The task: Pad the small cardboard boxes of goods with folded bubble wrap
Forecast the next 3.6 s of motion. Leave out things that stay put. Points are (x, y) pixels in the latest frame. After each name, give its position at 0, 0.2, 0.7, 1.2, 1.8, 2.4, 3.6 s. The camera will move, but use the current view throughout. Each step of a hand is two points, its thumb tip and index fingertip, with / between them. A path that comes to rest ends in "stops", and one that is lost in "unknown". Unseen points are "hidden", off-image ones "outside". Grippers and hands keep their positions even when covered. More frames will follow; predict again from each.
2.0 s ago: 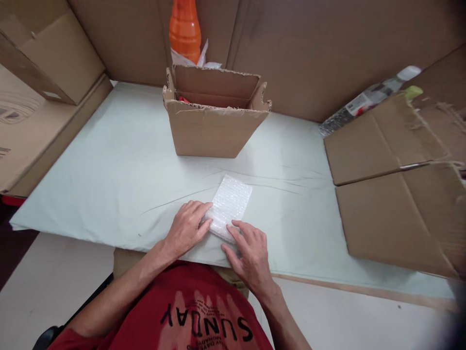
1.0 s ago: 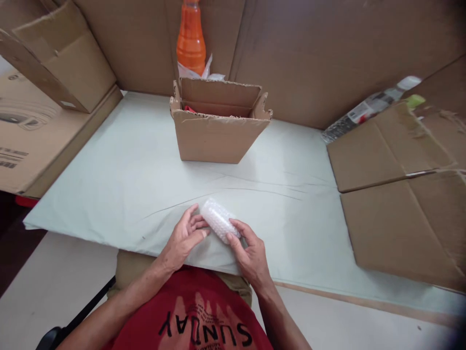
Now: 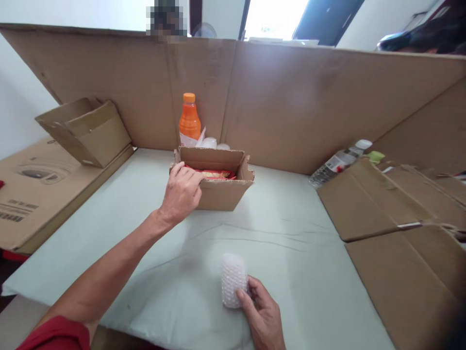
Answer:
folded bubble wrap: (234, 280) (242, 278) (323, 259) (208, 259) (198, 259) (215, 264) (215, 264)
cardboard box with red snack packets: (214, 182) (211, 195) (190, 254) (178, 252) (176, 254) (199, 246) (147, 205)
left hand: (195, 183)/(206, 180) (186, 206)/(198, 207) (134, 271)/(150, 270) (136, 274)/(149, 275) (134, 271)/(149, 271) (154, 265)/(147, 238) (131, 248)/(100, 223)
right hand: (239, 289)/(237, 280) (246, 286)/(243, 277) (309, 278)/(320, 263) (209, 260)/(223, 270) (210, 257)/(213, 271) (249, 301)/(251, 277) (180, 216)/(184, 200)

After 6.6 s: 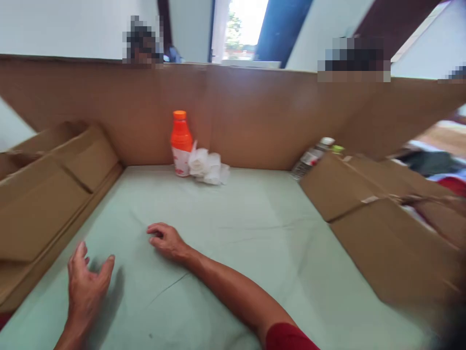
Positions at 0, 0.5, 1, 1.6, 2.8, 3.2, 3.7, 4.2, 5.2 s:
cardboard box with white and blue pouches: (393, 253) (393, 253) (422, 264) (235, 255) (212, 209) (214, 208) (213, 197) (214, 214) (209, 209)
left hand: (113, 252)/(86, 240) (195, 270)/(195, 253) (253, 326)/(260, 290) (192, 305)/(182, 268) (182, 232)/(177, 221) (182, 231)/(173, 216) (184, 229)/(173, 212) (179, 227)/(172, 217) (180, 223)/(173, 211)
right hand: (152, 241)/(146, 234) (306, 228)/(300, 216) (414, 253)/(422, 259) (346, 292)/(331, 276) (237, 213)/(231, 216) (233, 168)/(226, 166) (217, 164)/(215, 170) (204, 161)/(195, 156) (271, 184)/(273, 184)

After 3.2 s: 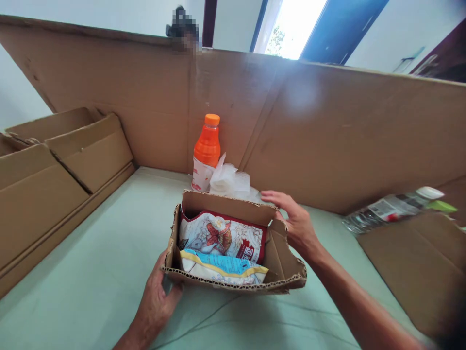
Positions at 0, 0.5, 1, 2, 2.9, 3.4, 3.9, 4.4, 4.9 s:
cardboard box with white and blue pouches: (227, 248) (229, 232) (225, 253) (220, 248) (218, 246) (208, 242) (213, 260) (190, 250) (197, 238)
flat bubble wrap sheet: hidden hidden hidden (312, 271) (298, 279) stops
bubble wrap sheet with curled end: hidden hidden hidden hidden (288, 177) (289, 233) stops
left hand: (178, 277)/(172, 248) (181, 281)/(172, 245) (176, 274)/(170, 249) (178, 271)/(173, 244) (177, 273)/(172, 247) (170, 272)/(165, 250) unknown
right hand: (271, 207)/(259, 201) (248, 197)/(241, 201) (227, 183)/(217, 174) (326, 243)/(327, 242) (297, 187)/(292, 180) (282, 320)/(276, 283) (246, 331)/(250, 295) (247, 335)/(262, 285) (254, 330)/(258, 287)

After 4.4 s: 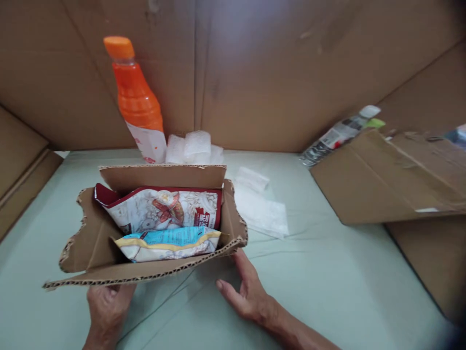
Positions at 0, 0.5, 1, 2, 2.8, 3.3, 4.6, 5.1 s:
cardboard box with white and blue pouches: (157, 228) (158, 218) (157, 215) (160, 241) stops
flat bubble wrap sheet: (262, 214) (262, 214) (262, 214) (262, 214) (262, 214) (262, 214) (262, 214) (246, 217)
bubble wrap sheet with curled end: (252, 181) (252, 181) (250, 188) outside outside outside (286, 260) (268, 249)
left hand: (134, 267)/(125, 270) (139, 258)/(126, 247) (140, 258)/(127, 244) outside/(195, 296) outside outside (272, 268)/(268, 265) (275, 323)/(261, 286)
right hand: (221, 280)/(228, 238) (225, 275)/(224, 242) (262, 175)/(260, 170) (275, 273)/(266, 266) (264, 341)/(248, 316) (290, 288)/(278, 276) (331, 298)/(317, 288) (288, 266)/(276, 263)

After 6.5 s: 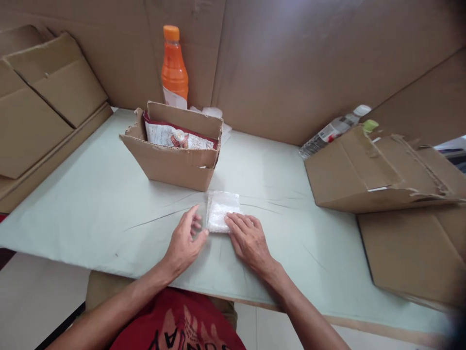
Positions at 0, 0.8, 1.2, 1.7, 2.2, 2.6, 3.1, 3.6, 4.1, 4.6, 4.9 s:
cardboard box with white and blue pouches: (176, 150) (176, 150) (176, 150) (176, 150) (176, 150) (179, 144) (180, 142) (189, 151) (164, 164) (145, 155) (119, 123)
flat bubble wrap sheet: (222, 209) (192, 224) (197, 227) (202, 211) (179, 173) (163, 147) (158, 134) stops
bubble wrap sheet with curled end: (222, 215) (197, 227) (201, 229) (205, 213) (182, 176) (164, 148) (158, 134) stops
left hand: (209, 232)/(200, 209) (204, 239)/(205, 223) (201, 244)/(202, 211) (199, 232)/(201, 205) (140, 152)/(132, 114) (140, 159)/(139, 131) (132, 156)/(117, 123) (150, 170)/(140, 150) (131, 209)/(122, 189) (127, 210)/(115, 190) (120, 168)/(107, 152)
right hand: (234, 230)/(223, 219) (206, 241)/(199, 228) (206, 240)/(205, 218) (204, 222)/(203, 211) unknown

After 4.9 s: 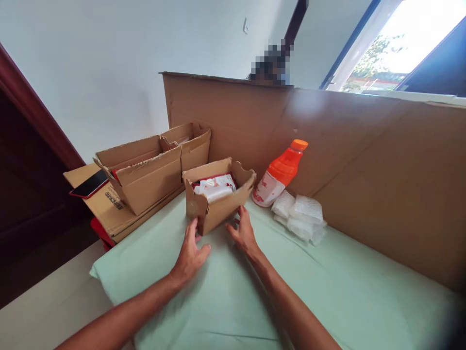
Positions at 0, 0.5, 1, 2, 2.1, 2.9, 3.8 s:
cardboard box with white and blue pouches: (218, 194) (211, 168) (210, 167) (204, 172) stops
left hand: (209, 243)/(199, 218) (210, 202)/(204, 191) (210, 202)/(205, 192) (205, 204)/(202, 195) (206, 206)/(206, 199) (251, 343)/(262, 317) outside
right hand: (226, 225)/(236, 203) (209, 199)/(216, 190) (208, 199)/(215, 190) (203, 235)/(208, 221) (202, 267)/(208, 244) outside unknown

